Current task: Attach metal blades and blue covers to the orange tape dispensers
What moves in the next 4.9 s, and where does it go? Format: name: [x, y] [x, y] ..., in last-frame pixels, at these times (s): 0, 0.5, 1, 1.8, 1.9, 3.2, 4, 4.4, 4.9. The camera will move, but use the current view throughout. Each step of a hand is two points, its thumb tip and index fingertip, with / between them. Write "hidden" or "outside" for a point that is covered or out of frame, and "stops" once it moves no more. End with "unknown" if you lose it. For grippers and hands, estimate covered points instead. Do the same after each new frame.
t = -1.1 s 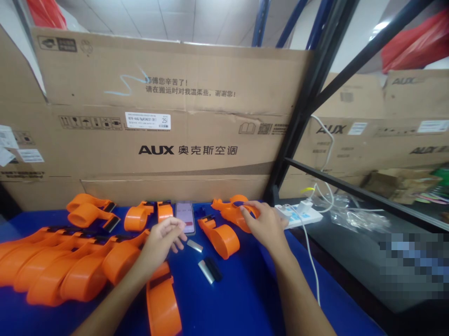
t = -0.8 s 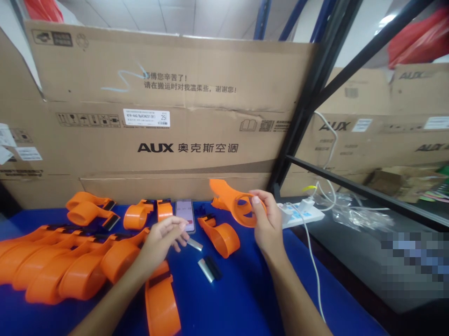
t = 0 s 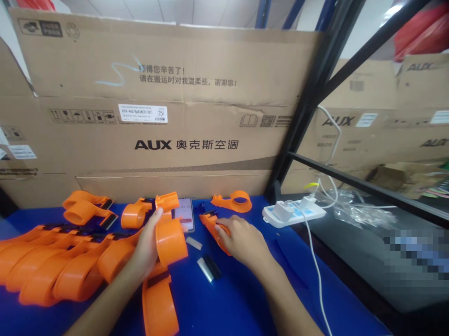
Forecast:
orange tape dispenser: [170, 233] [168, 238] [173, 244] [184, 263] [183, 264] [176, 263] [179, 270] [182, 264] [178, 268]
orange tape dispenser: [218, 231] [231, 223] [240, 230] stops
metal blade: [194, 243] [194, 243] [195, 244] [207, 215] [207, 214] [203, 215] [200, 219] [198, 213] [191, 216]
left hand: [165, 207]/[180, 215] [166, 209]/[180, 224] [173, 215]/[174, 223] [186, 222]/[190, 232] [186, 222]/[191, 234] [180, 218]/[184, 231] stops
right hand: [220, 225]/[218, 225] [228, 215]/[228, 204] [199, 249]/[190, 240] [209, 215]/[211, 209] [210, 214]/[213, 208] [208, 216]/[209, 213] [205, 222]/[203, 218] [210, 215]/[208, 211] [205, 221]/[199, 216]

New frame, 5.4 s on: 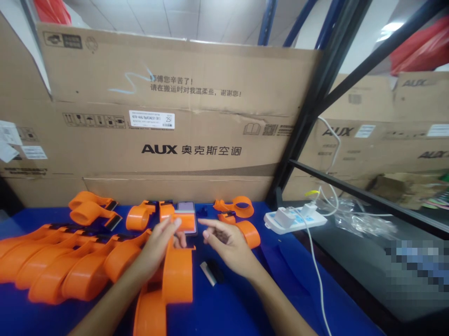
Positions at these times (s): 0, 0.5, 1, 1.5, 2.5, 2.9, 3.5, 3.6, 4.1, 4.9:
orange tape dispenser: [178, 263] [184, 268] [190, 272] [193, 277] [180, 256] [182, 261] [181, 259] [182, 258] [179, 263] [182, 268]
metal blade: [185, 214] [189, 217] [192, 221] hidden hidden hidden hidden hidden hidden hidden
black plastic blade guard: [216, 271] [209, 256] [210, 225] [199, 229] [182, 214] [184, 215] [183, 214] [182, 214] [184, 216] [183, 222]
small blue plastic clip: [203, 211] [203, 211] [203, 211] [203, 211] hidden hidden [205, 208] [206, 204] [202, 218] [199, 220]
right hand: [205, 231]/[199, 223] [208, 260]/[204, 248] [209, 228]/[211, 215] [206, 234]/[199, 226] [198, 221]/[201, 211] [199, 218]/[201, 209] [205, 215]/[205, 204] [207, 213]/[207, 201] [203, 220]/[204, 211] [203, 219]/[199, 213]

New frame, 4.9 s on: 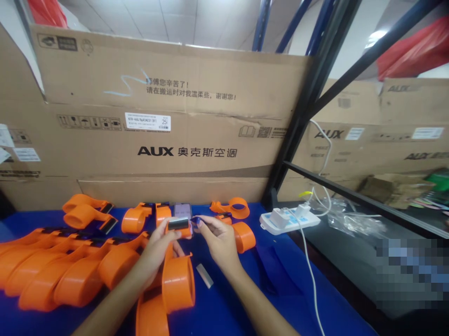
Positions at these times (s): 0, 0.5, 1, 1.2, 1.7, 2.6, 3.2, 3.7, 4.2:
orange tape dispenser: [177, 271] [178, 272] [177, 272] [181, 273] [185, 283] [199, 263] [200, 265] [200, 274] [198, 271]
small blue plastic clip: [195, 222] [189, 224] [188, 226] [188, 226] [194, 232] [189, 239] [187, 235] [184, 235] [179, 231]
left hand: [182, 230]/[182, 221] [185, 228]/[182, 221] [185, 228]/[182, 222] [185, 228]/[183, 222] [193, 235]/[195, 225] [196, 249]/[195, 216] [194, 242]/[195, 221] [188, 237]/[189, 222] [183, 232]/[187, 222]
right hand: [198, 221]/[195, 215] [192, 232]/[188, 218] [193, 234]/[190, 232] [197, 235]/[189, 227] [201, 227]/[196, 213] [196, 234]/[193, 215] [193, 236]/[195, 223] [197, 235]/[194, 221] [262, 244]/[263, 235]

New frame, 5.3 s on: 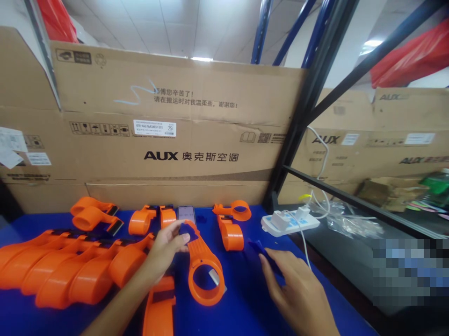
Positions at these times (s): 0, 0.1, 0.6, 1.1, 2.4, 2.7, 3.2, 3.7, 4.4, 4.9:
orange tape dispenser: [203, 267] [204, 266] [203, 259] [202, 244] [199, 225] [194, 230] [200, 248] [239, 210] [283, 250] [278, 251]
black plastic blade guard: hidden hidden hidden hidden hidden hidden [177, 215] [218, 186] [264, 229] [262, 231]
translucent blue cover: [265, 258] [257, 249] [207, 221] [206, 225] [198, 234] [200, 234] [193, 226] [229, 199] hidden hidden
left hand: [189, 231]/[191, 221] [189, 231]/[190, 221] [186, 227]/[188, 219] [186, 226]/[182, 213] [186, 231]/[176, 217] [179, 230]/[177, 214] [179, 224]/[179, 217] [185, 226]/[189, 233] [193, 240]/[191, 240] [194, 241]/[192, 240]
right hand: [263, 260]/[261, 248] [265, 256]/[261, 238] [198, 227]/[199, 207] [201, 231]/[197, 214] [197, 244]/[197, 222] [198, 244]/[202, 215] [215, 223]/[201, 219] [258, 210]/[252, 214] [286, 245]/[297, 262] [287, 247]/[281, 250]

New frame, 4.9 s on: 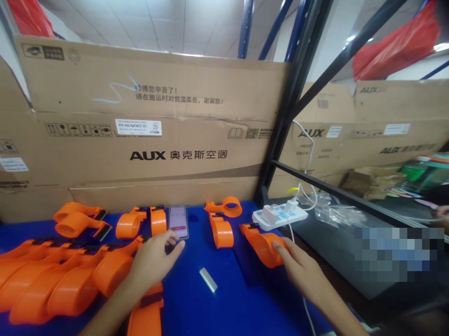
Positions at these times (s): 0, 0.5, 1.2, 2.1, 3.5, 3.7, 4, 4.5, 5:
orange tape dispenser: [225, 206] [225, 206] [227, 203] [170, 230] hidden [154, 250] [155, 253] [156, 254] [159, 255]
metal blade: [208, 280] [208, 280] [208, 280] [208, 280] [208, 280] [208, 280] [208, 280] [208, 280] [192, 261]
left hand: [183, 241]/[181, 240] [184, 243]/[183, 242] [180, 235]/[181, 237] [166, 219]/[167, 213] unknown
right hand: [274, 240]/[270, 244] [236, 206]/[234, 197] [233, 199]/[231, 197] [168, 245]/[170, 226] [197, 229]/[192, 227] [188, 244]/[194, 244] [169, 266]/[170, 256] [195, 257]/[202, 251] [197, 260]/[198, 261]

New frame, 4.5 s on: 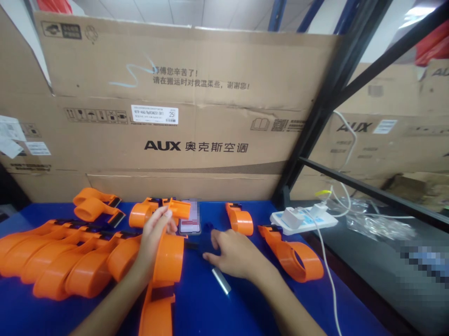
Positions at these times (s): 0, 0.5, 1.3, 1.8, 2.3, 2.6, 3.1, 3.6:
orange tape dispenser: [169, 248] [172, 250] [179, 256] [176, 261] [172, 266] [174, 262] [193, 258] [187, 255]
metal blade: [221, 280] [205, 259] [212, 215] [207, 219] [209, 225] [209, 223] [214, 210] [213, 210]
left hand: [171, 209]/[172, 222] [175, 211]/[175, 222] [180, 216]/[181, 223] unknown
right hand: [208, 256]/[215, 250] [210, 260]/[212, 260] [208, 219]/[215, 223] [209, 226]/[213, 234] [204, 227]/[207, 223] [204, 222]/[206, 223] [216, 211]/[220, 209] [217, 212]/[219, 214]

